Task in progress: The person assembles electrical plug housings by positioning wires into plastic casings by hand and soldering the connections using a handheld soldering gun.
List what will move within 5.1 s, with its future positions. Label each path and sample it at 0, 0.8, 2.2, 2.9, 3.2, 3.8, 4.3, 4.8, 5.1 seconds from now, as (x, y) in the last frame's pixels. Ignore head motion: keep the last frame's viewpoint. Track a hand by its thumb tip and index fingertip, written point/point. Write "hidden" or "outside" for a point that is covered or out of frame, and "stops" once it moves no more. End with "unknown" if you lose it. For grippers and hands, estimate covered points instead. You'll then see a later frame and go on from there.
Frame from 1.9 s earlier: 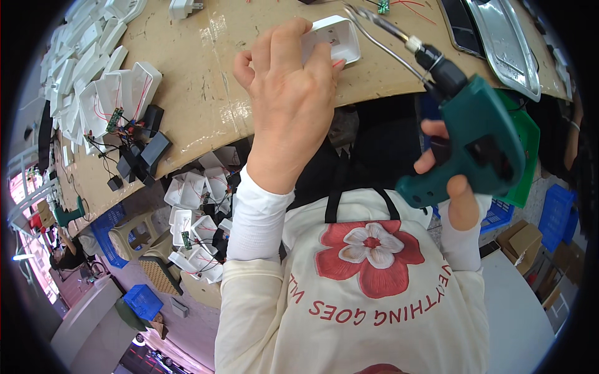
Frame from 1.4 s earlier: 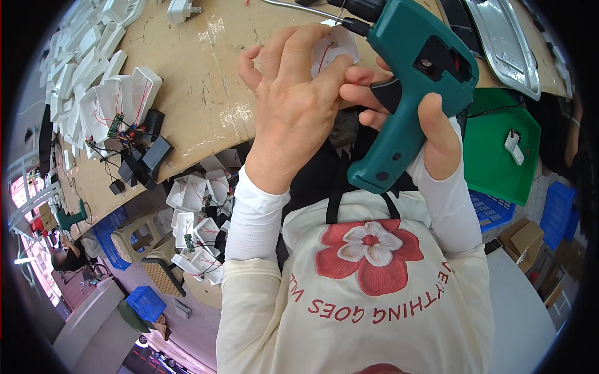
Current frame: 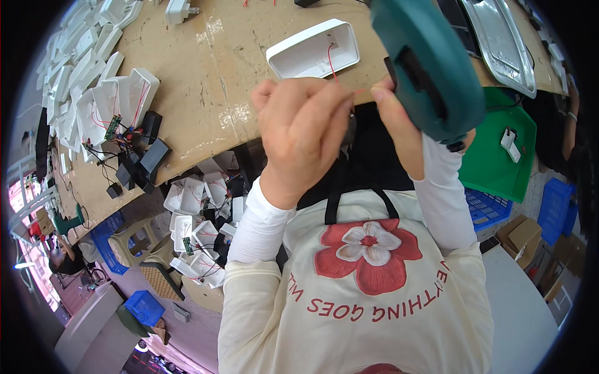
green soldering gun: (426, 61) (467, 160) (441, 123) (441, 123) (439, 125) (441, 131) (439, 126) (438, 130) (460, 145)
white plastic plug casing: (314, 50) (331, 45) (327, 42) (327, 42) (327, 42) (328, 42) (329, 42) (326, 43) (331, 42)
left hand: (342, 101)/(341, 90) (318, 49)/(317, 48) (325, 47)/(324, 45) unknown
right hand: (381, 92)/(388, 81) (433, 191)/(442, 150) (413, 160)/(422, 139) (411, 161)/(426, 133) (408, 162)/(426, 130) (411, 166)/(423, 137) (407, 164)/(421, 134) (410, 164)/(422, 134) (427, 179)/(437, 132)

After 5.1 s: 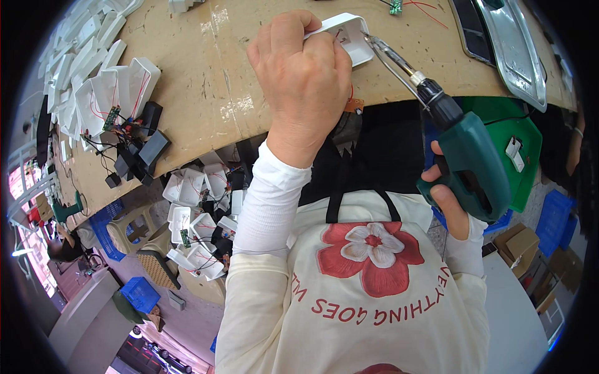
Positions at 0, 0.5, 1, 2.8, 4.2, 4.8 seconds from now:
green soldering gun: (468, 157) (483, 156) (487, 147) (503, 143) (522, 149) (522, 155)
white plastic plug casing: (341, 39) (255, 74) (72, 111) (78, 140) stops
circuit board with red wires: (354, 106) (279, 131) (103, 123) hidden hidden hidden
white plastic plug casing: (183, 4) (183, 4) (183, 4) (356, 33) (383, 25) (369, 46)
left hand: (333, 43)/(330, 39) (248, 93)/(243, 93) (75, 108)/(77, 108) (337, 34)/(355, 12) (401, 52)/outside (382, 75)/(384, 20)
right hand: (431, 189)/(445, 141) (450, 186)/(466, 141) (454, 179)/(466, 131) (470, 165)/(486, 131) (490, 166)/(507, 132) (490, 173)/(507, 140)

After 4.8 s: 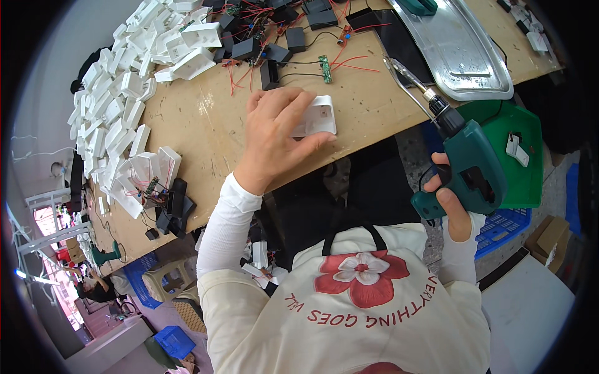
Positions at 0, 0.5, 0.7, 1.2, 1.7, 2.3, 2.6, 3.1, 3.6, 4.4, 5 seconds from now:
green soldering gun: (471, 157) (473, 156) (478, 155) (479, 148) (464, 140) (380, 130) (389, 123) (393, 139) (388, 142) (379, 109) (397, 121)
circuit board with red wires: (325, 68) (325, 68) (326, 64) (327, 54) (239, 177) (319, 175) (310, 169) (340, 198) (341, 197) (302, 180) (321, 155)
left hand: (328, 137)/(313, 96) (321, 86)/(318, 63) (344, 62)/(347, 56) (319, 44)/(323, 38) (234, 166)/(235, 153) (326, 178)/(327, 171) (317, 174)/(319, 171) (342, 204)/(347, 201) (344, 205)/(347, 200) (303, 154)/(301, 148) (314, 149)/(314, 146)
right hand: (439, 188)/(451, 150) (441, 186)/(452, 149) (444, 183)/(456, 146) (443, 175)/(455, 137) (439, 190)/(426, 133) (371, 171)/(351, 136) (382, 164)/(365, 129) (360, 192)/(357, 138) (358, 194)/(351, 156) (360, 138)/(356, 102) (379, 157)/(375, 116)

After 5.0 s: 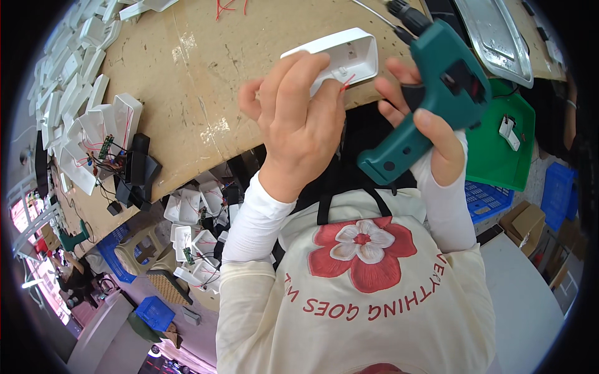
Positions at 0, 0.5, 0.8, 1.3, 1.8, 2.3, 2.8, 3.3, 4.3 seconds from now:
green soldering gun: (446, 75) (463, 181) (458, 178) (465, 179) (469, 183) (467, 173) (458, 163) (452, 154) (448, 147)
white plastic plug casing: (337, 59) (342, 53) (343, 53) (342, 55) (342, 59) (340, 50) (343, 51) (348, 53) (350, 53)
circuit board with red wires: (343, 98) (352, 110) (352, 110) (350, 114) (353, 130) (350, 112) (351, 112) stops
left hand: (329, 89)/(334, 85) (336, 74)/(338, 68) (335, 68)/(335, 62) (340, 77)/(337, 73) (345, 88)/(343, 85) (337, 62)/(339, 55) (338, 62)/(339, 56) (357, 49)/(359, 50) (356, 52)/(356, 53)
right hand: (426, 111)/(413, 62) (429, 211)/(437, 165) (422, 209)/(431, 165) (428, 211)/(439, 163) (434, 212)/(446, 169) (434, 206)/(446, 158) (429, 198)/(435, 152) (421, 189)/(428, 147) (413, 187)/(422, 157)

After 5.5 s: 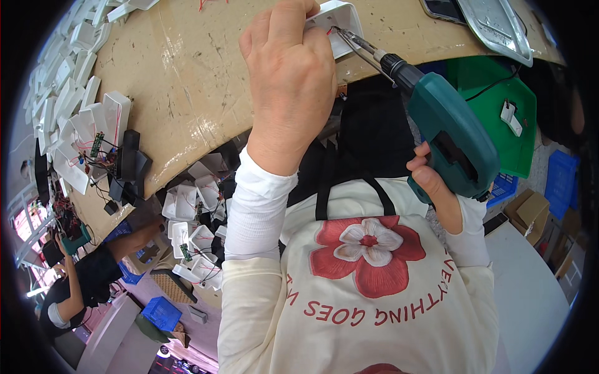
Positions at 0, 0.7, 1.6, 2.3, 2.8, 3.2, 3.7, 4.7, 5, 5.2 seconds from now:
green soldering gun: (449, 126) (451, 129) (447, 126) (449, 129) (446, 125) (448, 126) (460, 132) (486, 148) (483, 149) (480, 150)
left hand: (337, 26)/(336, 28) (339, 26)/(338, 27) (337, 27)/(335, 29) (338, 27)/(338, 27) (338, 25)/(338, 25) (336, 28)/(336, 28) (335, 30)/(335, 30) (328, 33)/(328, 36) (322, 37)/(323, 40) (329, 32)/(329, 34)

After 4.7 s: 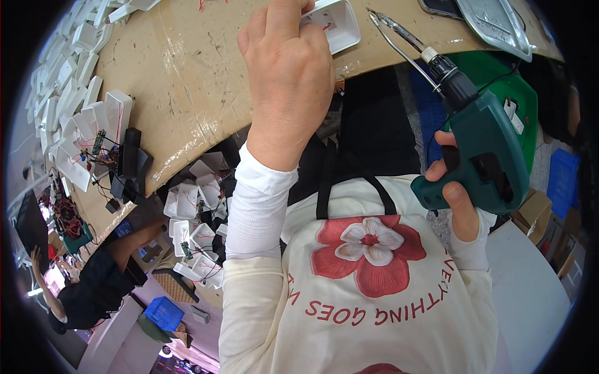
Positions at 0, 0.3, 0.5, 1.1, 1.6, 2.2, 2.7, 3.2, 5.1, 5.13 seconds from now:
green soldering gun: (485, 140) (481, 142) (479, 143) (455, 131) (447, 121) (448, 117) (453, 122) (451, 115) (445, 115) (445, 115)
left hand: (323, 29)/(324, 32) (318, 34)/(319, 36) (324, 28)/(324, 30) (333, 25)/(332, 25) (318, 36)/(319, 33) (336, 21)/(335, 19) (331, 17)/(331, 14) stops

